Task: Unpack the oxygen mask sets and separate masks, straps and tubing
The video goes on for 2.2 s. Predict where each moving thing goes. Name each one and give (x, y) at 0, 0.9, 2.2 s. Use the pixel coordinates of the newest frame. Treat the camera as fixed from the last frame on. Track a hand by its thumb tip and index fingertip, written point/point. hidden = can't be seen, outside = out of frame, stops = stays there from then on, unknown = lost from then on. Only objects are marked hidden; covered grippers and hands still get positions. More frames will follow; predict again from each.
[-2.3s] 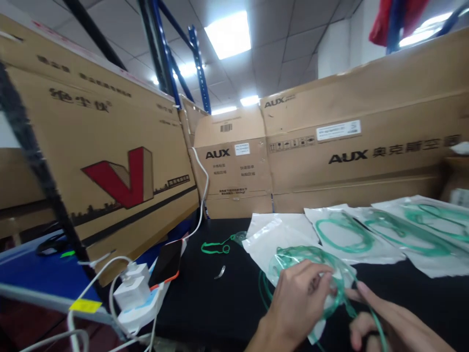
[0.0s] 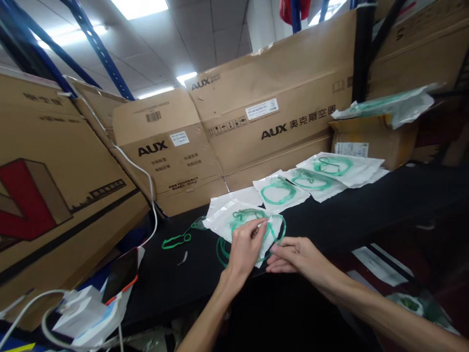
white plastic pouch with green oxygen mask set: (243, 221) (245, 222) (248, 205)
left hand: (265, 224)/(271, 221) (265, 225)/(269, 223) (231, 204)/(226, 201)
right hand: (267, 245)/(272, 257) (260, 233)/(262, 250) (267, 214)/(267, 216)

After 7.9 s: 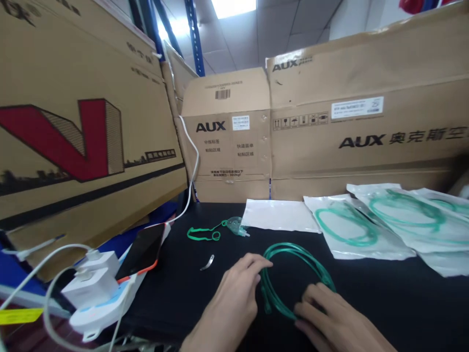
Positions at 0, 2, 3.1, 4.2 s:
coil of green tubing: (297, 281) (333, 276) stops
clear oxygen mask: (235, 227) (328, 251) (337, 267) (342, 263)
small metal nose clip: (208, 263) (279, 240) hidden hidden
left hand: (253, 278)/(274, 269) (278, 233)/(275, 232) (299, 259)/(316, 258) (317, 268)/(323, 250)
right hand: (309, 315)/(302, 328) (315, 245)/(302, 240) (322, 262)/(302, 258) (329, 265)/(317, 257)

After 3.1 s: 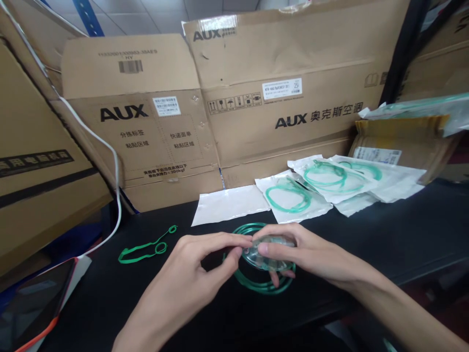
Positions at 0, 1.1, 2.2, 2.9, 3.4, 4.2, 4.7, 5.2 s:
clear oxygen mask: (265, 252) (269, 246) (266, 244) (271, 240) (265, 236) (272, 239) stops
small metal nose clip: hidden hidden hidden hidden (259, 247) (260, 235) (264, 237) (265, 239)
left hand: (239, 252)/(254, 245) (254, 257)/(259, 236) (258, 253)/(269, 241) (263, 262)/(275, 265) (261, 254)/(254, 255) (256, 241)/(261, 240) (257, 241)/(264, 246) (254, 237)/(262, 247)
right hand: (255, 250)/(242, 250) (259, 253)/(254, 244) (269, 247)/(269, 231) (281, 264)/(287, 259) (270, 246)/(271, 216) (270, 255)/(272, 236) (267, 247)/(273, 242) (268, 245)/(271, 242)

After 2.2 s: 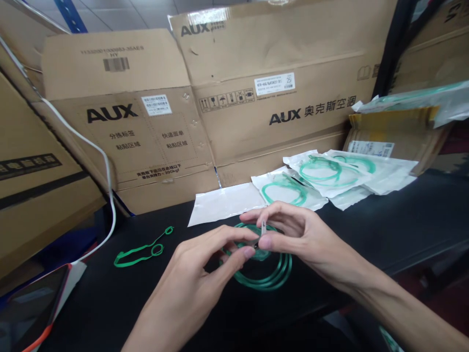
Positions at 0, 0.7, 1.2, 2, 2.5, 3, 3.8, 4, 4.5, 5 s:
small metal nose clip: hidden hidden (250, 246) (251, 233) (255, 234) (257, 236) (259, 241) (260, 242) (260, 242) (256, 247)
left hand: (252, 251)/(262, 239) (256, 260)/(267, 263) (254, 252)/(247, 253) (249, 239)/(254, 238) (250, 240)/(257, 244) (247, 236)/(255, 245) (249, 240)/(257, 254) (251, 240)/(258, 252) (249, 241)/(256, 255) (251, 249)/(259, 247)
right hand: (262, 245)/(262, 229) (273, 261)/(279, 256) (262, 244)/(263, 214) (263, 253)/(264, 233) (260, 245)/(266, 239) (261, 243)/(264, 240) (261, 254)/(265, 248) stops

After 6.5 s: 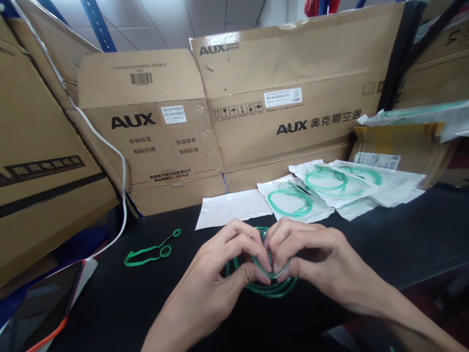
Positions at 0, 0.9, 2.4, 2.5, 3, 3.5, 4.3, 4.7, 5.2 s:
small metal nose clip: (272, 275) (272, 282) (267, 270) (266, 271) (266, 269) (265, 268) (270, 267) (269, 265) (267, 258)
left hand: (263, 264)/(269, 278) (265, 277)/(268, 278) (250, 248)/(261, 266) (252, 248)/(262, 264) (251, 246)/(261, 262) (256, 257)/(263, 260) (256, 260)/(269, 270) (256, 258)/(265, 270) (256, 258)/(265, 263)
right hand: (272, 270)/(279, 284) (272, 289)/(277, 286) (267, 286)/(263, 276) (268, 286)/(264, 276) (269, 280)/(264, 273) (267, 280)/(264, 271) (271, 267)/(275, 269) (268, 268)/(273, 269) (265, 263)/(266, 262)

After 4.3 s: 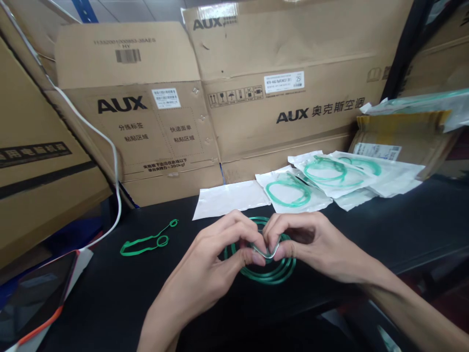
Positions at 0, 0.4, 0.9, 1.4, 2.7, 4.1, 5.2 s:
clear oxygen mask: (267, 248) (267, 250) (268, 248) (258, 239) (263, 245) (263, 244) (255, 237)
green elastic strap: (147, 243) (147, 243) (147, 243) (147, 243) (177, 299) (203, 295) (223, 260)
small metal nose clip: (268, 255) (267, 253) (265, 247) (253, 226) (255, 241) (249, 245) (247, 236)
left hand: (254, 249)/(267, 258) (254, 247)/(263, 259) (253, 247)/(263, 252) (254, 235)/(256, 240) (159, 307)/(181, 294) (199, 311)/(206, 289) (225, 243)/(231, 239)
right hand: (269, 256)/(273, 258) (267, 256)/(272, 257) (263, 251)/(264, 250) (257, 230)/(252, 215) (267, 254)/(260, 240) (230, 303)/(227, 316) (263, 240)/(253, 225)

